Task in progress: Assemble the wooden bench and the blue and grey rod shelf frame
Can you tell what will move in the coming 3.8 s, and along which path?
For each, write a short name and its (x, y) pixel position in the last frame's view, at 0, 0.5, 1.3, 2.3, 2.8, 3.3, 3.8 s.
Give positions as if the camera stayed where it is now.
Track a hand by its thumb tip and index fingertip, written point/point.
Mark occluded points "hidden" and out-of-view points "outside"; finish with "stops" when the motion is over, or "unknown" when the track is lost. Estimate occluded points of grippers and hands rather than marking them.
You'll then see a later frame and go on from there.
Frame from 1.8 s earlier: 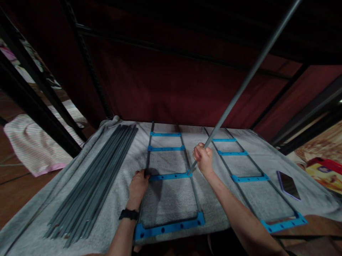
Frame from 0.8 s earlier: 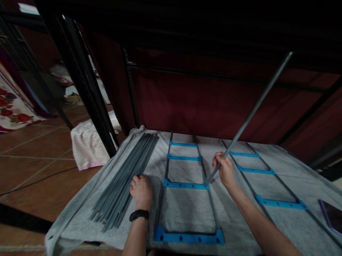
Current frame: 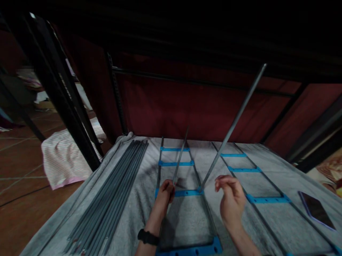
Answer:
grey metal rod: (177, 171) (198, 166) (219, 116) (210, 107) stops
left hand: (174, 182)/(174, 186) (183, 184)/(185, 182) (161, 185)/(159, 181) (161, 185)/(161, 183) (162, 185)/(161, 183) (162, 185)/(162, 184) (155, 188)/(157, 182)
right hand: (220, 181)/(219, 181) (199, 156)/(198, 160) (206, 120)/(207, 126) (197, 117)/(200, 122) stops

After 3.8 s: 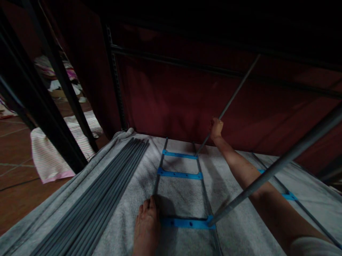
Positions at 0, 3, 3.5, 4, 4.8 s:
grey metal rod: (278, 166) (219, 234) (217, 235) (215, 234) (190, 212)
grey metal rod: (227, 107) (217, 164) stops
blue and grey ladder-shaped side frame: (184, 215) (126, 205) (123, 209) (143, 162) (143, 162)
blue and grey ladder-shaped side frame: (290, 198) (290, 198) (290, 198) (290, 198) outside
left hand: (149, 209)/(153, 198) (139, 168)/(132, 167) (139, 173)/(127, 167) outside (224, 228)/(224, 218)
right hand: (212, 116)/(215, 123) (231, 227)/(229, 225) outside outside outside

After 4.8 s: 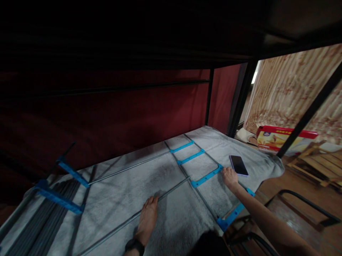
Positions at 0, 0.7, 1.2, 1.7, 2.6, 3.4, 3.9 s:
grey metal rod: (140, 213) (134, 216) (131, 218) (129, 218) (129, 224) (129, 227) (131, 225)
blue and grey ladder-shaped side frame: (207, 177) (202, 169) (190, 170) (183, 170) (184, 165) (180, 168) (177, 170)
left hand: (153, 206)/(158, 198) (151, 206)/(158, 199) (151, 207)/(158, 198) (151, 204)/(159, 195) (148, 211)/(157, 199) (144, 216)/(156, 204) (154, 210)/(159, 203)
right hand: (225, 175)/(223, 172) (216, 158)/(217, 155) (196, 158)/(196, 159) (189, 156)/(188, 156) (190, 154)/(189, 154) (188, 158)/(186, 158) (187, 156)/(181, 161)

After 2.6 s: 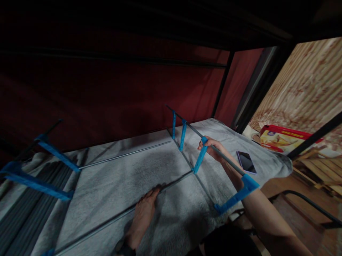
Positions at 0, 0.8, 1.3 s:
blue and grey ladder-shaped side frame: (200, 157) (197, 161) (194, 162)
left hand: (150, 201)/(160, 189) (147, 205)/(158, 193) (157, 200)/(162, 193)
right hand: (205, 146)/(204, 145) (203, 150)/(200, 149) (203, 147)/(195, 153)

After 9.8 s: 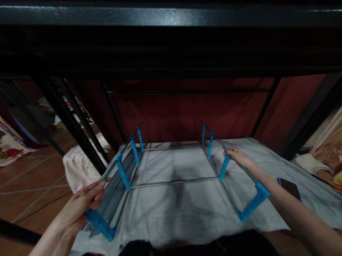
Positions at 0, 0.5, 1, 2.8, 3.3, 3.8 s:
grey metal rod: (175, 182) (181, 184) (186, 185) (192, 186) (191, 188) (188, 184)
grey metal rod: (173, 148) (176, 150) (180, 149) stops
blue and grey ladder-shaped side frame: hidden (134, 176) (139, 179) (155, 178) (150, 181) hidden
blue and grey ladder-shaped side frame: (225, 165) (227, 167) (235, 167) (241, 170) (240, 170) (238, 170)
right hand: (225, 153)/(224, 154) (226, 156)/(225, 156) (235, 156)/(233, 156) (261, 181)/(257, 170) (271, 192)/(268, 183) (258, 212)/(257, 206)

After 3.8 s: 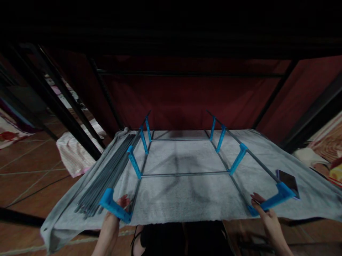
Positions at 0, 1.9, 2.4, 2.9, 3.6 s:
grey metal rod: (185, 174) (185, 174) (181, 171) (182, 172) (182, 194)
grey metal rod: (181, 139) (181, 139) (181, 139) (181, 138) (179, 147)
blue and grey ladder-shaped side frame: hidden (144, 152) (144, 152) (137, 160) (118, 187)
blue and grey ladder-shaped side frame: (237, 160) (236, 157) (236, 158) (242, 163) (252, 173)
right hand: (254, 201)/(253, 196) (233, 170)/(231, 169) (228, 170)/(229, 173) unknown

